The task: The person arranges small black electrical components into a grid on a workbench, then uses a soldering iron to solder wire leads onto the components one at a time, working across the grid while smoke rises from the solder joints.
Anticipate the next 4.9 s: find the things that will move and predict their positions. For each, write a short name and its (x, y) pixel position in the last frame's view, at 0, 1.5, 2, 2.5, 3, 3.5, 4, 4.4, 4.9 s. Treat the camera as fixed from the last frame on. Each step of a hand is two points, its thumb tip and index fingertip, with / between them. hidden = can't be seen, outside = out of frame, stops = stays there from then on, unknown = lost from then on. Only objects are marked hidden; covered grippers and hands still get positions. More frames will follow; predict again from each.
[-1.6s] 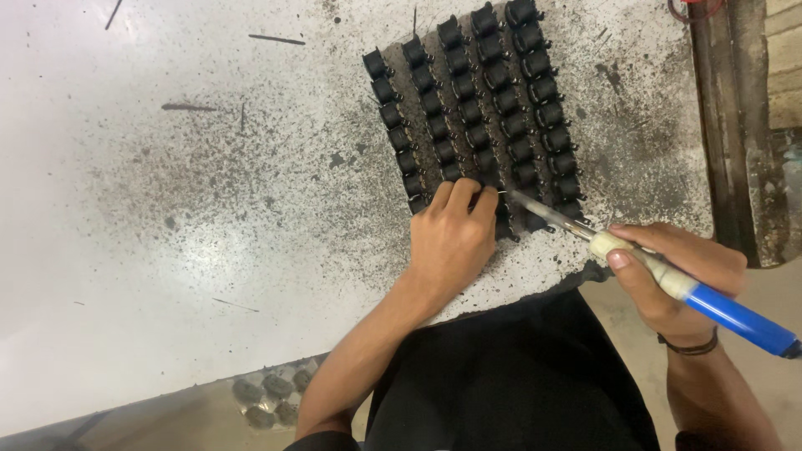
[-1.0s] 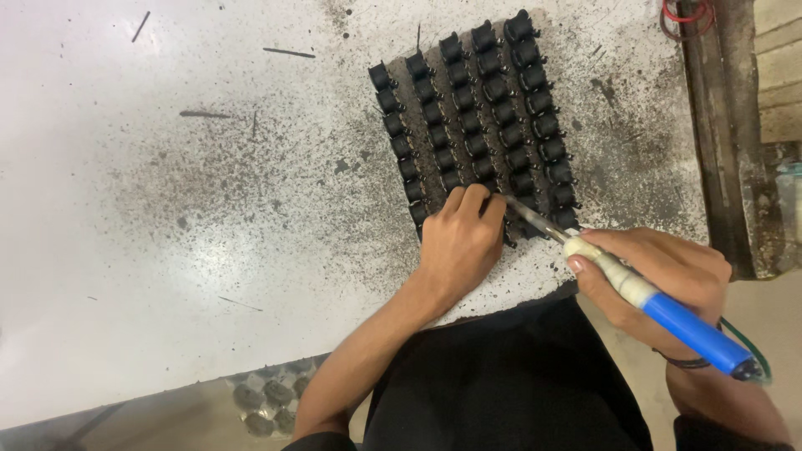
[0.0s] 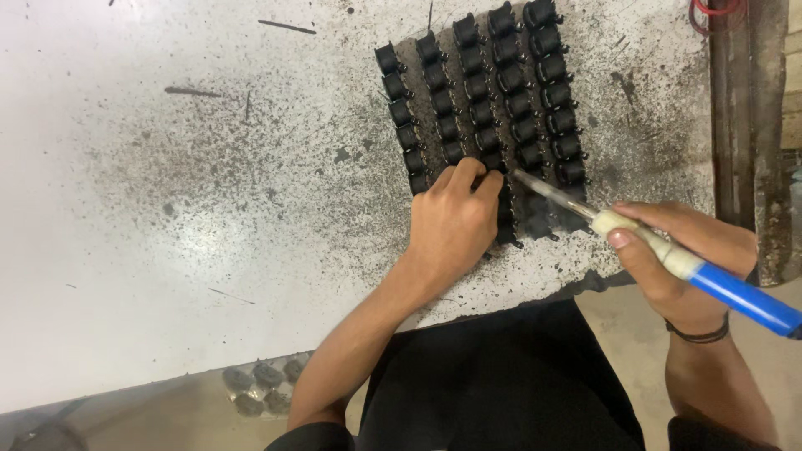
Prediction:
blue-handled soldering iron: (664, 252) (678, 219) (665, 215) (663, 213) (644, 205) (672, 186) (656, 178) (652, 175) (668, 154)
thin silver solder wire: (491, 170) (495, 144) (400, 317) (403, 317) (404, 316) (403, 306) (406, 310) (405, 313) (387, 310)
left hand: (488, 190)/(496, 174) (466, 175)/(479, 153) (476, 171)/(489, 152) (482, 171)/(493, 152) (486, 161)/(497, 139) (467, 144)/(481, 121) (478, 150)/(488, 127) (480, 140)/(492, 120) (419, 74)/(446, 48)
right hand: (616, 227)/(625, 203) (631, 197)/(639, 176) (615, 193)/(626, 176) (610, 188)/(621, 163) (588, 192)/(602, 158) (630, 167)/(637, 148) (598, 160)/(609, 133) (591, 156)/(602, 131) (628, 138)/(631, 114)

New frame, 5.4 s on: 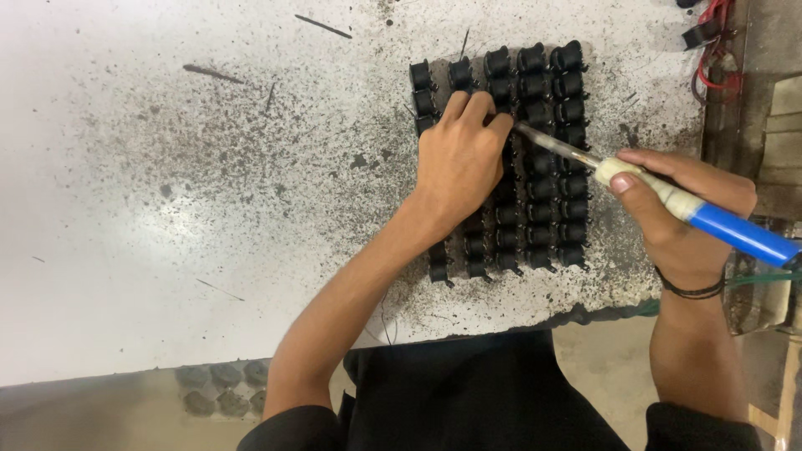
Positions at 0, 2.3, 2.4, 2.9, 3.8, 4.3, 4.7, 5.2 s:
blue-handled soldering iron: (662, 194) outside outside outside hidden hidden hidden hidden
cream soldering iron with teal collar: hidden (745, 260) (745, 260) (745, 260) (578, 279) (626, 252) (647, 157) (641, 156)
thin silver solder wire: (383, 319) (208, 298) (210, 308) (474, 336) (543, 314) (432, 380) (361, 164) (332, 193)
left hand: (488, 142)/(499, 133) (233, 337)/(247, 333) (270, 336)/(283, 334) (469, 338)/(473, 342) (580, 319)/(595, 314) (556, 279)/(588, 268) (479, 100)/(499, 89) (494, 110)/(504, 101)
right hand: (615, 171)/(627, 149) outside outside outside (588, 312)/(614, 303) (670, 296)/(652, 226) (639, 158)/(638, 135) (628, 149)/(628, 128)

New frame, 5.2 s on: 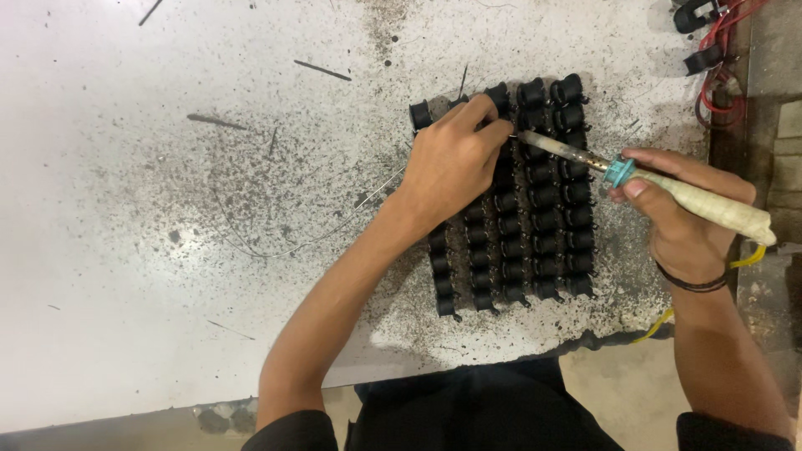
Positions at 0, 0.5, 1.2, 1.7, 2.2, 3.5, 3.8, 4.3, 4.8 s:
cream soldering iron with teal collar: (644, 183) (643, 184) (647, 156) (639, 152) (631, 176) (616, 198) (614, 197) (600, 196) (608, 228)
thin silver solder wire: (336, 227) (333, 231) (327, 236) (331, 221) (311, 236) (307, 253) (311, 243) (315, 237) (314, 266)
left hand: (494, 140)/(503, 131) (492, 141)/(504, 131) (473, 102)/(498, 89) (482, 121)/(498, 110) (430, 119)/(452, 103) (436, 156)/(459, 133) (448, 160)/(466, 141) (462, 156)/(473, 144) (439, 184)/(458, 160)
right hand: (631, 177)/(631, 155) (624, 173)/(626, 146) (633, 154)/(636, 126) (622, 145)/(624, 118) (627, 162)/(622, 140) (602, 192)/(603, 162) (597, 189)/(600, 162) (569, 187)/(581, 156) (598, 216)/(602, 187)

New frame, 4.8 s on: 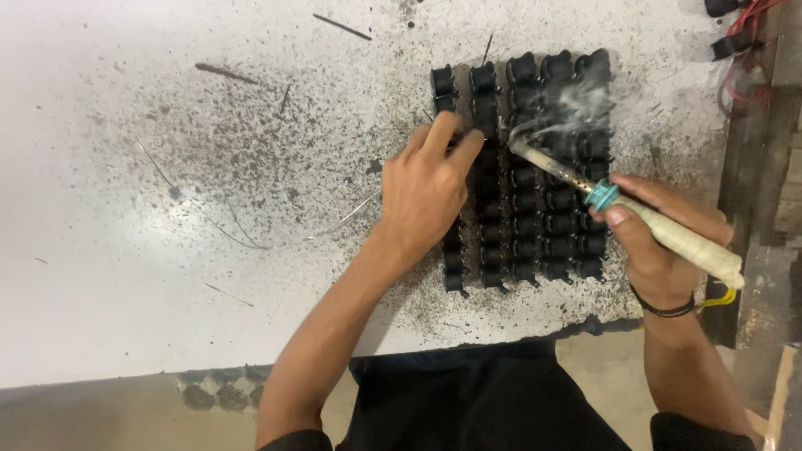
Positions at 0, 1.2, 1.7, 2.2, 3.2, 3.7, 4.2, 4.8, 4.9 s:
cream soldering iron with teal collar: (624, 209) (623, 239) (610, 242) (616, 258) (634, 270) (609, 294) (595, 304) (607, 323) (605, 322)
thin silver solder wire: (320, 234) (324, 249) (326, 234) (318, 259) (358, 251) (330, 246) (333, 250) (310, 275) (309, 270)
left hand: (452, 157)/(474, 133) (462, 184)/(477, 160) (481, 190)/(491, 169) (447, 205)/(469, 177) (460, 209)/(473, 185) (471, 236)/(486, 216) (479, 237)/(492, 218) (456, 264)/(477, 235) (463, 264)/(480, 237)
right hand: (615, 196)/(621, 168) (610, 231)/(619, 203) (588, 231)/(602, 201) (609, 252)/(615, 227) (615, 261)/(623, 230) (599, 290)/(607, 263) (569, 294)/(582, 267) (599, 318)/(608, 287) (597, 318)/(604, 290)

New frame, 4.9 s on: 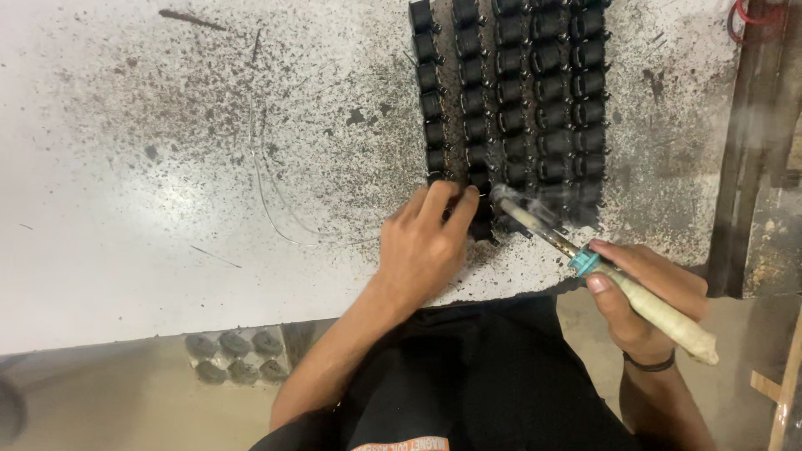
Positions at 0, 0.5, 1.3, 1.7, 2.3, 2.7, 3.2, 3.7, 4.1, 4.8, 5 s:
cream soldering iron with teal collar: (603, 273) (599, 266) (604, 297) (595, 300) (617, 303) (601, 326) (592, 332) (602, 324) (567, 334) (548, 340) (618, 323)
thin silver solder wire: (294, 229) (315, 224) (312, 238) (323, 238) (214, 313) (317, 254) (343, 243) (291, 254) (309, 249) (329, 245) (283, 282)
left hand: (454, 220)/(471, 190) (465, 212)/(479, 190) (450, 248)/(470, 214) (470, 244)/(481, 218) (381, 244)/(393, 220) (457, 269)/(472, 244) (476, 263)/(482, 243) (396, 258)/(412, 234) (423, 275)/(436, 250) (437, 269)/(452, 242) (413, 270)/(427, 241)
right hand: (594, 269)/(603, 241) (585, 262)/(596, 229) (595, 296)/(603, 265) (580, 291)/(591, 258) (609, 298)/(616, 269) (592, 321)/(600, 291) (569, 323)/(578, 304) (591, 317)/(595, 285) (559, 330)/(569, 298) (537, 333)/(551, 304) (603, 317)/(611, 287)

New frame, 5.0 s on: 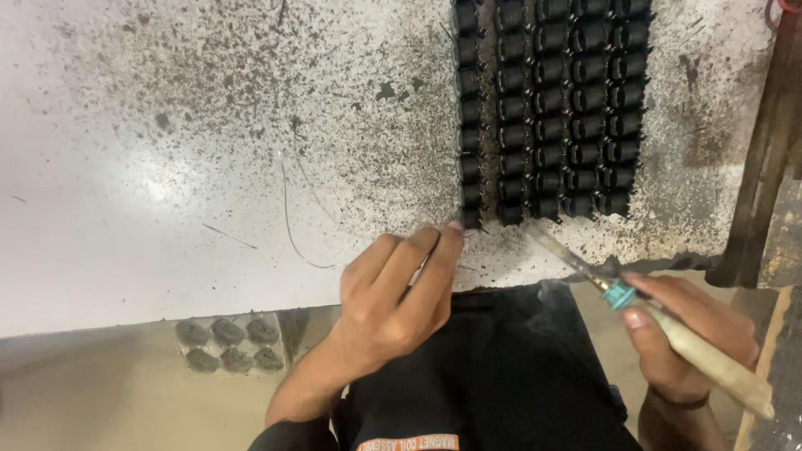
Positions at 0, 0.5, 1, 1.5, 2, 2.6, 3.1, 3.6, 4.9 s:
cream soldering iron with teal collar: (640, 311) (635, 322) (630, 318) (633, 314) (635, 310) (626, 289) (609, 288) (586, 300) (575, 274)
thin silver solder wire: (307, 263) (370, 235) (384, 234) (385, 230) (384, 228) (313, 230) (348, 212) (360, 215) (352, 196)
left hand: (442, 253)/(461, 223) (490, 260)/(499, 233) (500, 257)/(507, 236) (495, 249)/(503, 226) (493, 248)/(501, 226) (440, 221)/(458, 194) (462, 234)/(470, 213) (471, 228)/(476, 211) (462, 203)/(474, 186)
right hand: (626, 305)/(634, 275) (621, 309)/(634, 280) (612, 306)/(624, 278) (612, 298)/(628, 270) (617, 295)/(629, 269) (623, 288)/(627, 257) (596, 283)/(605, 254) (562, 292)/(574, 262) (553, 267)/(563, 233)

